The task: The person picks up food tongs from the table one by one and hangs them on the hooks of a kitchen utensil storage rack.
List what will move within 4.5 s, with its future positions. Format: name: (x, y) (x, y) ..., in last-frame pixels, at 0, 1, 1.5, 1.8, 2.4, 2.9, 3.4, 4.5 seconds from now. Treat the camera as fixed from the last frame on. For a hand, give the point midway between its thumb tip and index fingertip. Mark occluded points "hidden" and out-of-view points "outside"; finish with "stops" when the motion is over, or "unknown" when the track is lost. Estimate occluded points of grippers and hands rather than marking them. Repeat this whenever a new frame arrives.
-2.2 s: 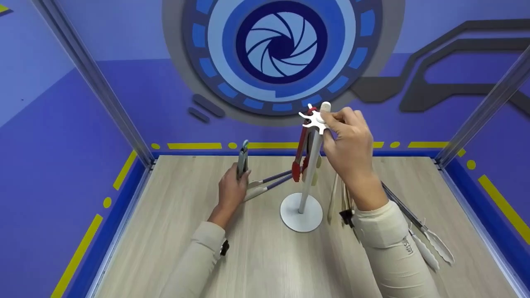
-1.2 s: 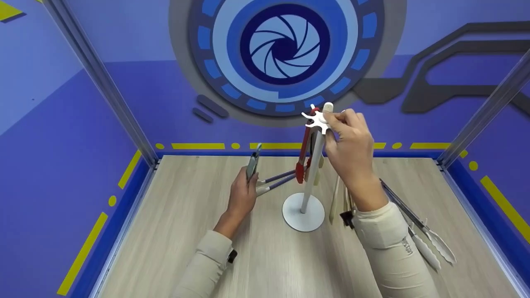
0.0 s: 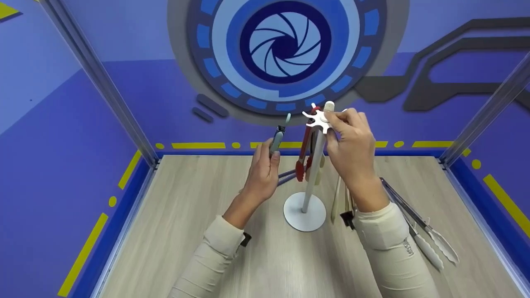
teal-tipped tongs: (275, 145) (287, 140) (290, 142) (297, 144) (303, 144) (299, 144) (298, 145) (295, 148)
left hand: (282, 149) (291, 146) (294, 148) (302, 150) (310, 154) (307, 155) (307, 154) (297, 160)

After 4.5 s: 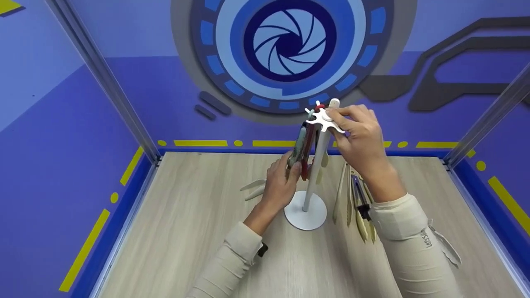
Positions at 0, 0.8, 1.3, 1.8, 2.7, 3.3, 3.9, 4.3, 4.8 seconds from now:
navy tongs with white tips: (258, 187) (258, 187) (258, 187) (275, 179) (275, 173) (278, 173) (276, 160) (269, 150) (272, 139)
left hand: (300, 160) (261, 170) (267, 181) (278, 181) (274, 183) (272, 182) (263, 178) (258, 176) (263, 172)

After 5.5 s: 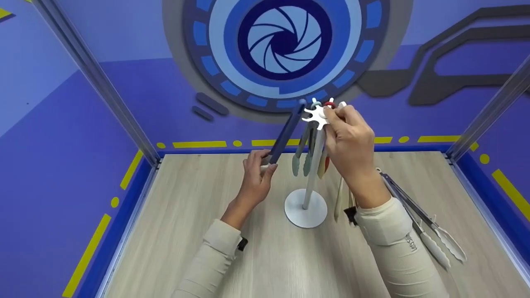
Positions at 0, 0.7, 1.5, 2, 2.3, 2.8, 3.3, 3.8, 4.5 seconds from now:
navy tongs with white tips: (283, 138) (290, 131) (295, 129) (296, 135) (296, 137) (298, 137) (298, 140) (297, 140) (291, 154)
left hand: (278, 161) (284, 153) (287, 153) (290, 156) (292, 159) (295, 161) (295, 162) (296, 163) (256, 186)
right hand: (328, 117) (327, 116) (328, 117) (329, 116) (328, 116) (328, 117) (329, 116) (328, 116) (376, 148)

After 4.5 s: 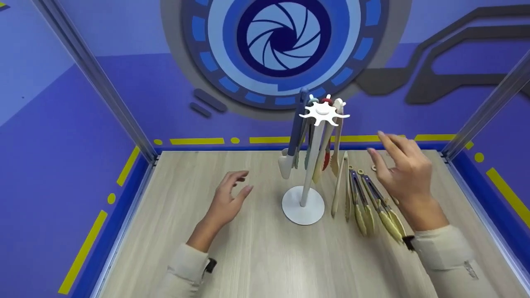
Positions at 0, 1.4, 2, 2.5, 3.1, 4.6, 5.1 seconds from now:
left hand: (254, 182) (310, 117) (328, 115) (332, 112) (341, 110) stops
right hand: (374, 145) (386, 198) (381, 198) (369, 198) (357, 196) (339, 201) (340, 201)

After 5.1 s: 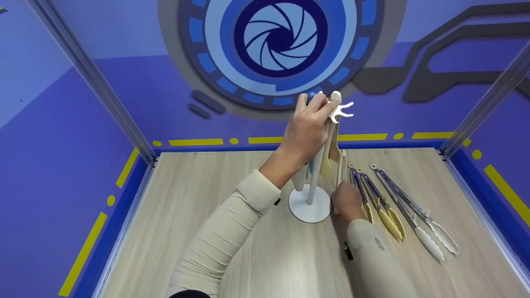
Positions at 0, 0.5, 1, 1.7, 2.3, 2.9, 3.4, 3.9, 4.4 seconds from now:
cream plastic tongs: (341, 179) (342, 178) (340, 180) (355, 161) (360, 147) stops
right hand: (339, 200) (341, 200) (343, 200) (355, 181) (354, 164) (353, 167) (351, 170) stops

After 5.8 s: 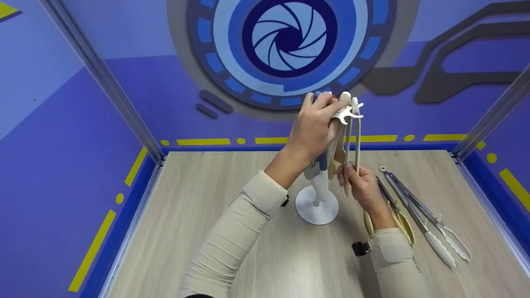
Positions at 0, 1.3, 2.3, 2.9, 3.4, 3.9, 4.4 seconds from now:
right hand: (344, 174) (341, 172) (393, 167) (375, 191) (368, 209) stops

